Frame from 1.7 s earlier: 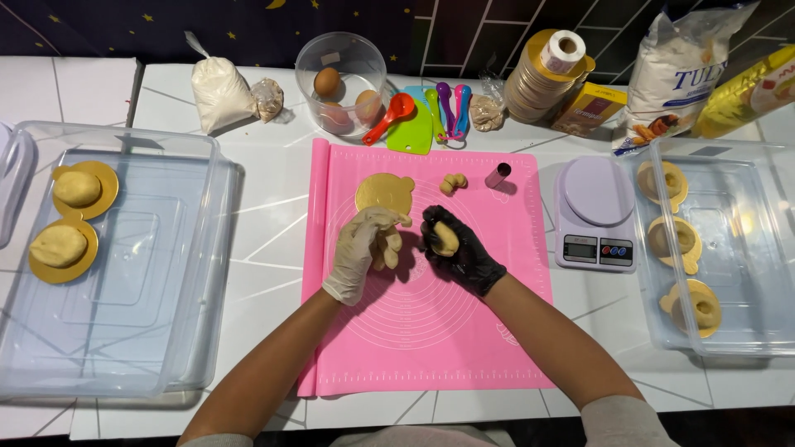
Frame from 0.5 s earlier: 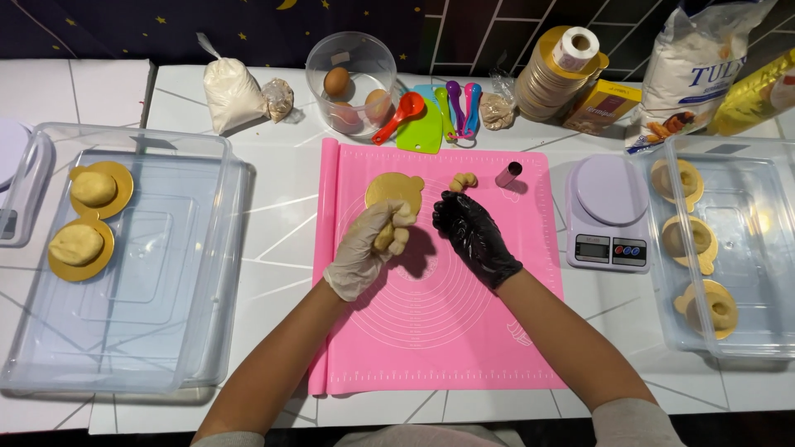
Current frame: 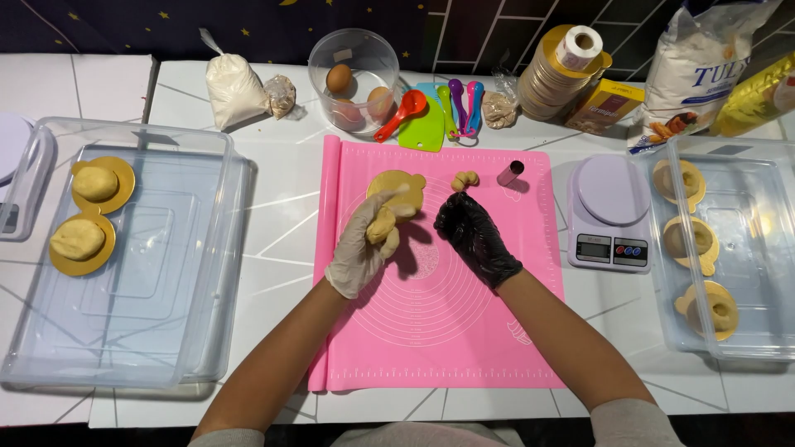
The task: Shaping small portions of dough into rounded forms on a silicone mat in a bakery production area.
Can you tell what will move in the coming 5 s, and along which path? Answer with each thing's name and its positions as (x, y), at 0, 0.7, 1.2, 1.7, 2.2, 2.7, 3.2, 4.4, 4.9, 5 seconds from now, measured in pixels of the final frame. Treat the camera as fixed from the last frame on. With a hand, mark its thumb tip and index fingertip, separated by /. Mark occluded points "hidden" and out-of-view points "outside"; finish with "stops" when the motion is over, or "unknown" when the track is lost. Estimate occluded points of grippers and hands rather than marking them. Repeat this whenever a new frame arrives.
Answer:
left hand: (378, 205)/(393, 194) (383, 199)/(406, 204) (385, 205)/(401, 222) (380, 203)/(397, 211) (376, 196)/(380, 217) (364, 192)/(399, 207) (372, 194)/(383, 243) (378, 191)/(401, 196) (367, 201)/(382, 214) (377, 199)/(398, 195)
right hand: (461, 200)/(452, 199) (447, 211)/(436, 224) (454, 220)/(447, 229) (453, 219)/(446, 229) (452, 218)/(445, 231) (451, 218)/(442, 237) (448, 217)/(440, 237) stops

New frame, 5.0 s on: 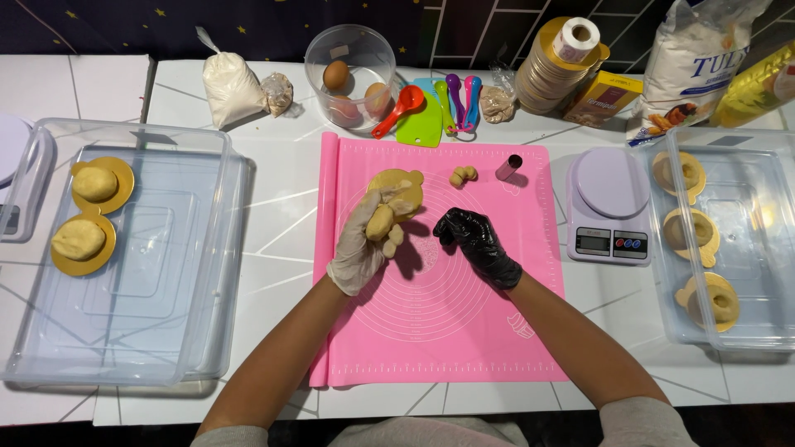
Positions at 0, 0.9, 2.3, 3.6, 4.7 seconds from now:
left hand: (375, 195)/(397, 191) (370, 188)/(375, 227) (385, 191)/(409, 190) (354, 188)/(393, 195) (365, 185)/(407, 194)

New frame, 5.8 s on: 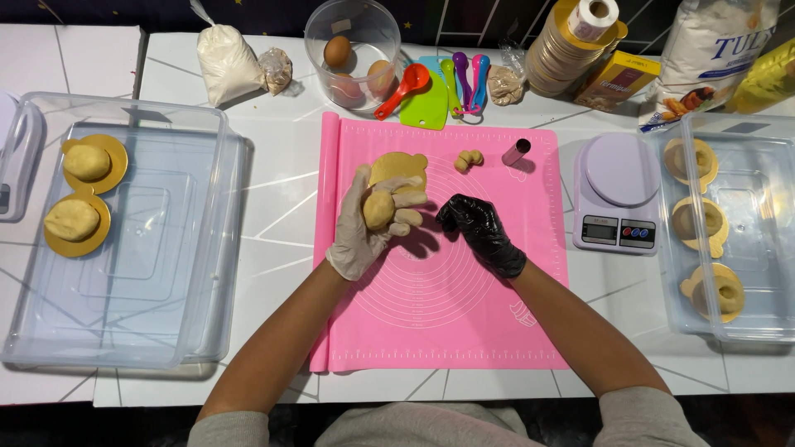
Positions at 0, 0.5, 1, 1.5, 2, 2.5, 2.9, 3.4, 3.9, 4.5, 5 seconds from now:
pale yellow dough ball: (379, 210) (383, 203) (383, 208) (388, 201) (389, 200) (389, 207) (394, 197) (374, 215) (378, 211) (381, 202) (380, 209)
left hand: (373, 173)/(415, 180) (378, 179)/(403, 166) (367, 169)/(399, 189) (386, 177)/(413, 180) (376, 175)/(410, 173) (384, 175)/(402, 188) (380, 185)/(407, 164) (368, 170)/(379, 203) (370, 173)/(399, 185) (365, 171)/(404, 172) (361, 172)/(404, 191)

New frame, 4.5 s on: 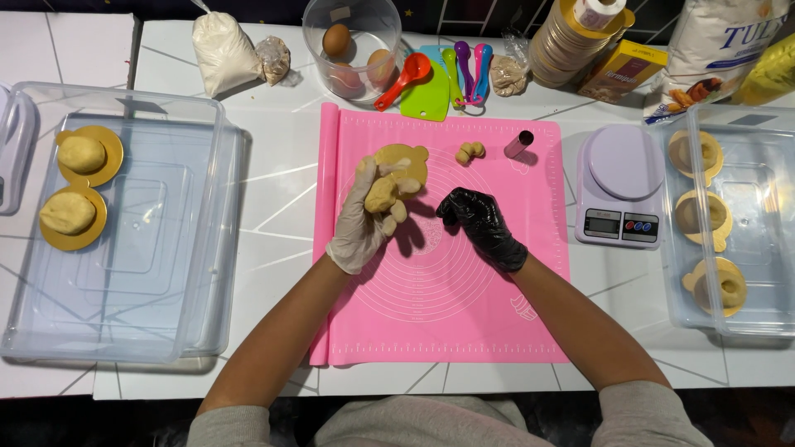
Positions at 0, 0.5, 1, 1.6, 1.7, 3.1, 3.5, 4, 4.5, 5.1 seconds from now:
pale yellow dough ball: (381, 195) (380, 202) (393, 193) (395, 194) (397, 192) (383, 203) (384, 189) (392, 194) (374, 210) (381, 198)
left hand: (365, 164)/(404, 165) (360, 165)/(404, 184) (381, 172)/(414, 167) (383, 170)/(414, 160) (386, 178)/(410, 162) (384, 163)/(401, 177) (402, 177)/(409, 164) (379, 172)/(406, 156) (364, 170)/(384, 189) (365, 163)/(398, 179)

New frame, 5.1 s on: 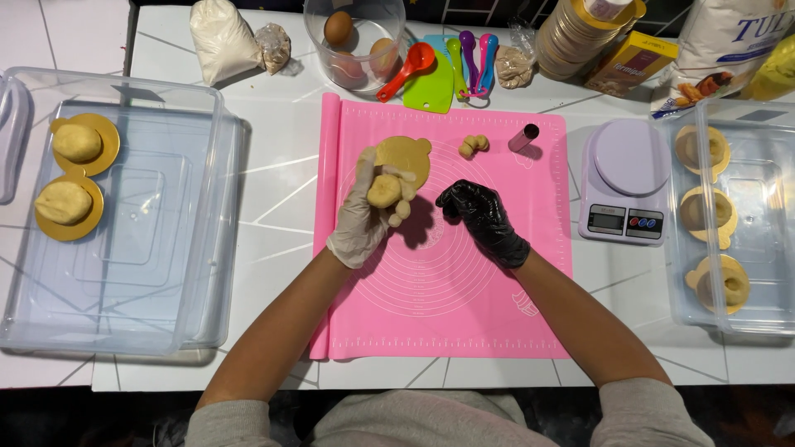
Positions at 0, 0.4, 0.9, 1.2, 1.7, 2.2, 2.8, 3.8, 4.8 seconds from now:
pale yellow dough ball: (384, 191) (376, 206) (396, 193) (401, 184) (384, 201) (389, 196) (391, 187) (383, 201) (387, 192)
left hand: (368, 155)/(401, 172) (366, 158)/(390, 184) (395, 162)/(413, 154) (390, 164)/(415, 152) (374, 154)/(401, 171) (384, 163)/(410, 172) (387, 153)/(420, 168) (387, 164)/(396, 172) (378, 162)/(400, 165)

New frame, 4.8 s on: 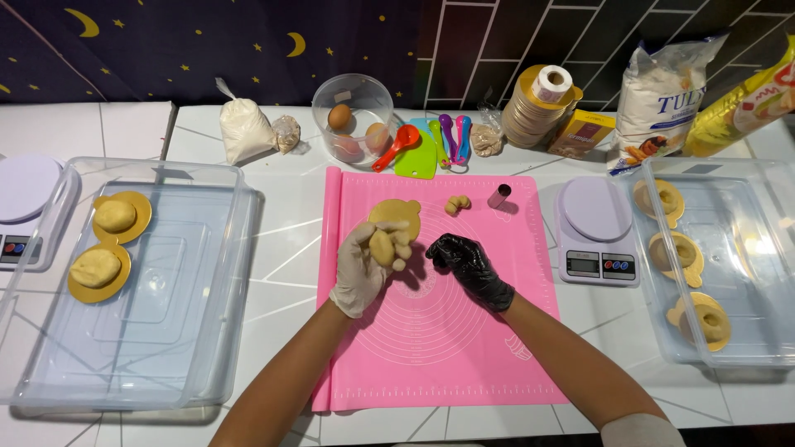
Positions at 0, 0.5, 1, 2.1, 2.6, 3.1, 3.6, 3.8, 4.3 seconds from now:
left hand: (373, 223)/(392, 225) (373, 214)/(402, 234) (378, 222)/(400, 210) (366, 210)/(386, 238) (359, 215)/(390, 233) (373, 222)/(397, 221) (379, 220)/(387, 239) (368, 223)/(384, 233) (370, 218)/(393, 241)

